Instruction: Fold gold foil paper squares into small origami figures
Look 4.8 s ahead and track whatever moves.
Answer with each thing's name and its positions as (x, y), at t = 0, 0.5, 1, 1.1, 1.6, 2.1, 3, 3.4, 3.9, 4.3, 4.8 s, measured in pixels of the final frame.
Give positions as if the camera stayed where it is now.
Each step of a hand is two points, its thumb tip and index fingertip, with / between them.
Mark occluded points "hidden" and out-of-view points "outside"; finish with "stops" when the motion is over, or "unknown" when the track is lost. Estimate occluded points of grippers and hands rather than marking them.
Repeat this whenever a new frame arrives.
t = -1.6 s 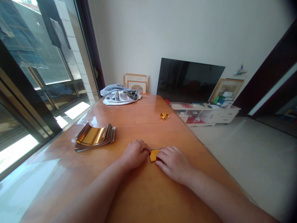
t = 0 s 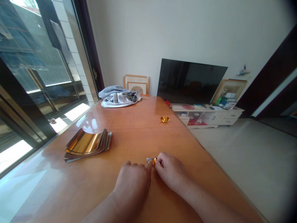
left hand: (146, 175)/(151, 166) (143, 185)/(151, 170) (143, 186)/(152, 170) (143, 182)/(152, 167) (147, 181)/(151, 168) (143, 184)/(152, 168) (150, 176)/(150, 165) (150, 177)/(150, 164) (152, 173)/(161, 162) (148, 173)/(157, 159) (149, 173)/(157, 160)
right hand: (159, 162)/(160, 166) (160, 163)/(162, 167) (160, 163)/(155, 164) (161, 163)/(155, 165) (161, 165)/(155, 167) (159, 168)/(155, 169) (159, 168)/(158, 170) (159, 169)/(158, 170) (160, 167)/(158, 169) (161, 170)/(157, 168) (162, 174)/(158, 170)

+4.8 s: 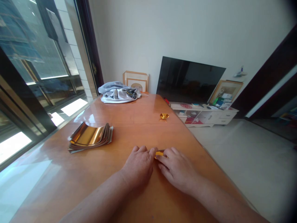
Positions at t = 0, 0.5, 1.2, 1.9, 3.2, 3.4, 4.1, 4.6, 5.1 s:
left hand: (150, 163)/(157, 152) (152, 163)/(155, 162) (152, 162)/(150, 164) (152, 164)/(145, 161) (148, 153)/(144, 143) (148, 153)/(144, 143) (152, 156)/(155, 154) (160, 166)/(157, 169) (161, 164)/(158, 167)
right hand: (162, 164)/(158, 161) (162, 171)/(159, 164) (164, 173)/(162, 166) (164, 173)/(162, 166) (166, 168)/(163, 168) (166, 170)/(163, 169) (166, 170)/(163, 169) (182, 156)/(177, 155) (171, 151)/(169, 148)

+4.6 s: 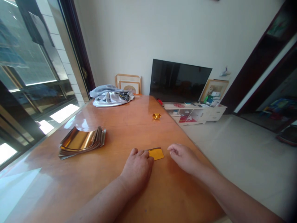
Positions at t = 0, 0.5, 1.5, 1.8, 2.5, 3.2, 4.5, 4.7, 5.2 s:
left hand: (153, 164)/(150, 167) (153, 161)/(151, 165) (154, 163)/(156, 161) (155, 159)/(155, 160) (150, 159)/(153, 161) (150, 160)/(152, 162) (151, 159)/(157, 159) (149, 157)/(155, 158) (153, 158)/(157, 160)
right hand: (173, 152)/(168, 152) (163, 149)/(161, 146) (165, 154)/(165, 151) (166, 152)/(165, 151) (161, 161)/(160, 164) (159, 154)/(162, 157) stops

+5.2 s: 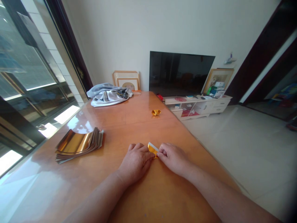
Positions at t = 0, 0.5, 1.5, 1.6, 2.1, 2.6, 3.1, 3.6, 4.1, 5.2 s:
left hand: (152, 159)/(156, 160) (153, 159)/(156, 160) (152, 157)/(155, 160) (152, 157)/(156, 160) (157, 155)/(155, 158) (157, 154)/(156, 157) (156, 153)/(154, 158) (156, 154)/(161, 154) (153, 155)/(159, 155) (150, 157)/(159, 157)
right hand: (160, 154)/(163, 156) (161, 153)/(163, 156) (166, 155)/(166, 157) stops

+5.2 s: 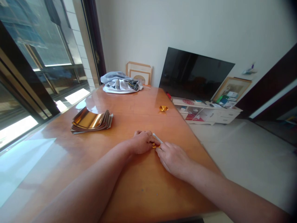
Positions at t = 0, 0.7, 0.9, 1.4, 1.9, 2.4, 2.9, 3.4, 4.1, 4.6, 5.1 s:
left hand: (153, 145)/(161, 146) (151, 145)/(160, 146) (152, 145)/(160, 147) (154, 146)/(160, 147) (155, 145)/(161, 147) (155, 145)/(160, 146) (155, 146)/(161, 147) (155, 145)/(161, 146) (155, 144)/(159, 146) (153, 144)/(159, 137) (155, 144)/(157, 144)
right hand: (160, 153)/(159, 153) (158, 155)/(155, 152) (158, 155)/(154, 152) (167, 152)/(160, 149) (168, 153)/(161, 151) (172, 155)/(166, 153) (173, 156)/(167, 154) (174, 147)/(169, 149) (167, 147)/(167, 149) (165, 147)/(165, 149) (168, 144)/(168, 147)

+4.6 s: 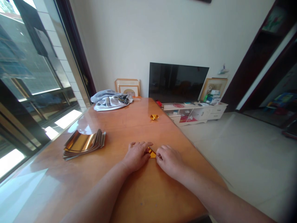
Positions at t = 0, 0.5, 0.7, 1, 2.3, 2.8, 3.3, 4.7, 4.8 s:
folded gold foil paper: (152, 154) (154, 154) (154, 154) (153, 154) (149, 152) (149, 146) (142, 143) (152, 147) (152, 147)
left hand: (148, 155)/(153, 147) (149, 154)/(152, 154) (150, 154)/(152, 154) (149, 154)/(151, 152) (148, 155)/(147, 145) (148, 151)/(147, 141) (142, 137)/(142, 143) (148, 143)/(148, 140) (148, 143)/(148, 141)
right hand: (160, 156)/(159, 158) (162, 151)/(162, 155) (160, 153)/(161, 156) (158, 155)/(160, 156) (154, 153)/(155, 152) (151, 152)/(155, 153) (147, 146)/(151, 150) (153, 143)/(152, 144) (153, 143)/(152, 145)

